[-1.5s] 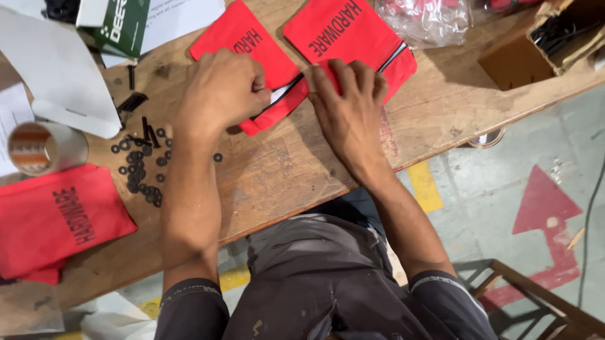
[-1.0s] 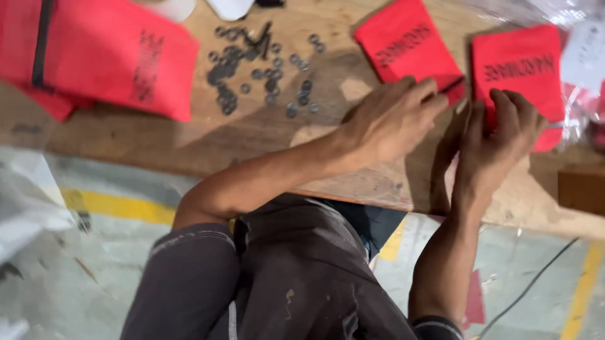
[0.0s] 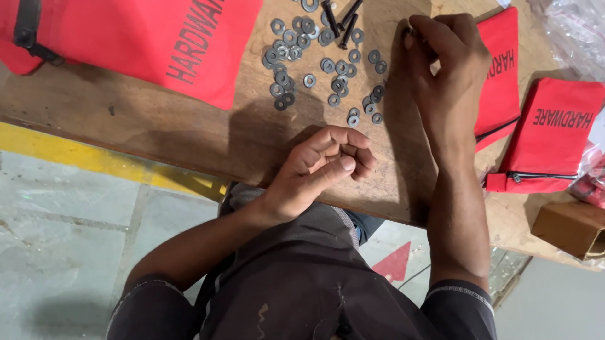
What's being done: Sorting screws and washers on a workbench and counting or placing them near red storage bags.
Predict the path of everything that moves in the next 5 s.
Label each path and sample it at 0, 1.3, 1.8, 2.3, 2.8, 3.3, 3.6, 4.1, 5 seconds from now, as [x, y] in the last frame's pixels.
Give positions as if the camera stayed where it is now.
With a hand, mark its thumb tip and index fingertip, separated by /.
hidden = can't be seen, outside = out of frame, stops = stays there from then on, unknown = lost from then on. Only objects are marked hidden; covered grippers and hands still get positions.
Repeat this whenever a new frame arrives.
handful of gray metal washers: hidden [344, 115] [341, 119] [342, 118] hidden hidden hidden [316, 110] [321, 112]
left hand: [347, 163]/[363, 145] [302, 131]/[340, 102] [287, 136]/[334, 104] [298, 137]/[338, 106] [319, 160]/[341, 106] [330, 205]/[350, 173] [312, 176]/[332, 134] [282, 145]/[312, 106] [284, 137]/[315, 98]
right hand: [413, 44]/[412, 27] [383, 72]/[382, 55] [365, 68]/[368, 64] [389, 74]/[389, 63] [378, 66]/[373, 52] [315, 66]/[306, 46] [338, 70]/[337, 60] [348, 61]/[339, 43] [337, 107]/[332, 94]

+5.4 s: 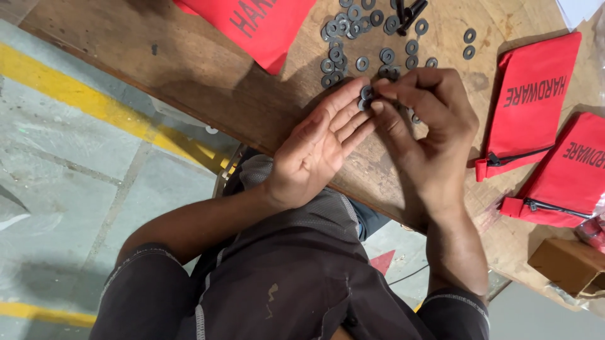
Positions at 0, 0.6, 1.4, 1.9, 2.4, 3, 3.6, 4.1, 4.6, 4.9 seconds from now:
handful of gray metal washers: [365, 98] [359, 104] [359, 108] [357, 109] [352, 114] [354, 113] [354, 114] [355, 115] [357, 109] [360, 110]
left hand: [321, 114]/[360, 78] [320, 116]/[360, 85] [316, 115]/[364, 85] [310, 107]/[368, 88] [307, 114]/[363, 92] [311, 112]/[366, 92] [310, 115]/[366, 93] [312, 115]/[366, 94] [312, 112]/[364, 85] [313, 111]/[365, 87]
right hand: [377, 106]/[384, 91] [359, 131]/[364, 117] [381, 97]/[385, 86] [406, 82]/[410, 64] [370, 49]/[372, 30] [383, 68]/[389, 56] [382, 60]/[387, 48] [385, 35]/[390, 25] [378, 113]/[391, 106] [426, 84]/[439, 79]

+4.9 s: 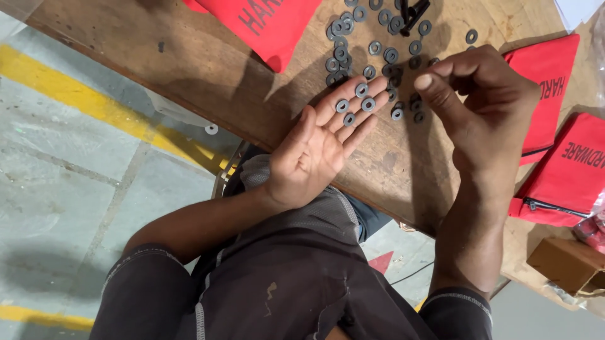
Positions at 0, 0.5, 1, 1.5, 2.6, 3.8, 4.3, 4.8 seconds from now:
right hand: [420, 80]/[432, 75] [381, 29]/[381, 7] [375, 37]/[377, 24] [387, 111]/[384, 90] [355, 39]/[354, 20] [394, 104]/[392, 101] [464, 88]/[466, 77] [336, 41]/[334, 23]

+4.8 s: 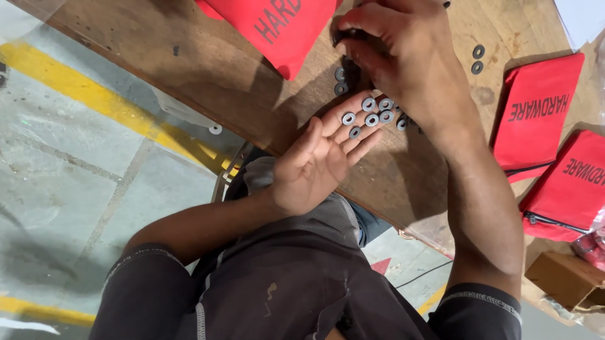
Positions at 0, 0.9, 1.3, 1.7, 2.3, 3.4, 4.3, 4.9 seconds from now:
handful of gray metal washers: [369, 115] [373, 114] [378, 107] [374, 113] [372, 119] [373, 117] [369, 125] [369, 122]
right hand: [353, 44]/[352, 27] [393, 144]/[392, 129] [352, 157]/[356, 135] [373, 147]/[382, 129] [381, 72]/[374, 55] [438, 129]/[452, 121] [384, 42]/[384, 23] [403, 60]/[410, 44]

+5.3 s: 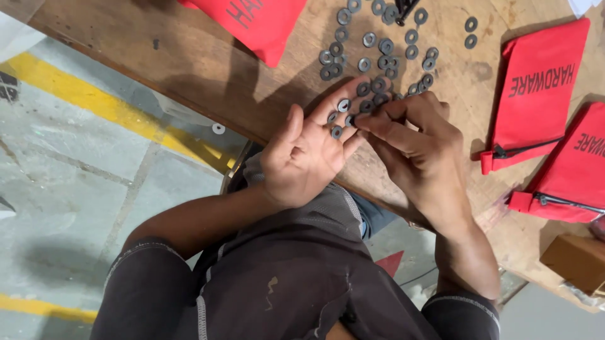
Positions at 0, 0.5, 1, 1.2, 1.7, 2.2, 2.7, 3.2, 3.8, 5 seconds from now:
red HARDWARE zipper pouch: [537, 91] [537, 91] [537, 91] [537, 91] [537, 91] [537, 91] [537, 91] [537, 91] [550, 104] [568, 131]
handful of gray metal washers: [354, 108] [357, 114] [414, 141] [434, 154] [439, 165] [461, 172] [470, 163] [515, 210] [526, 180] hidden
left hand: [295, 104]/[360, 85] [294, 109]/[358, 90] [357, 126]/[419, 118] [388, 127]/[441, 133] [413, 135]/[449, 144] [459, 157]/[467, 148] [522, 200]/[521, 160] [552, 189]/[591, 173] [541, 155]/[550, 153] [579, 147]/[591, 149]
right hand: [367, 140]/[362, 119] [409, 133]/[416, 125] [495, 144]/[462, 108] [496, 149]/[461, 117] [485, 159]/[466, 128] [489, 165]/[474, 143] [499, 161]/[496, 130] [550, 223]/[548, 190] [572, 195]/[550, 159] outside/[596, 148]

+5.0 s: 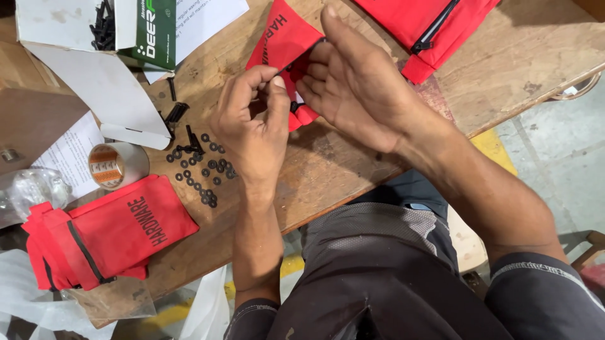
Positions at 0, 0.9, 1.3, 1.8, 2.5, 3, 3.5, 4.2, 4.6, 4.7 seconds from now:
red HARDWARE zipper pouch: [285, 57] [271, 83] [276, 71] [274, 55] [275, 69] [250, 100] stops
handful of black screws: [176, 112] [176, 112] [176, 112] [176, 112] [158, 111] [170, 99] [184, 84] [163, 142] [134, 161] [137, 157]
left hand: [274, 80]/[273, 73] [309, 120]/[305, 111] [321, 106]/[322, 90] [323, 114]/[324, 107] [315, 101]/[319, 90] [244, 115]/[243, 102] [164, 90]/[156, 79] [129, 144]/[147, 118] [92, 177]/[108, 140] [94, 175]/[114, 133]
right hand: [333, 15]/[283, 55] [193, 137]/[166, 131] [144, 116]/[124, 128] [137, 112]/[122, 117] [159, 119]/[138, 117] [157, 70]/[145, 70] [169, 56]/[155, 53] [148, 112]/[133, 114] [176, 108]/[160, 103] [176, 107]/[163, 98]

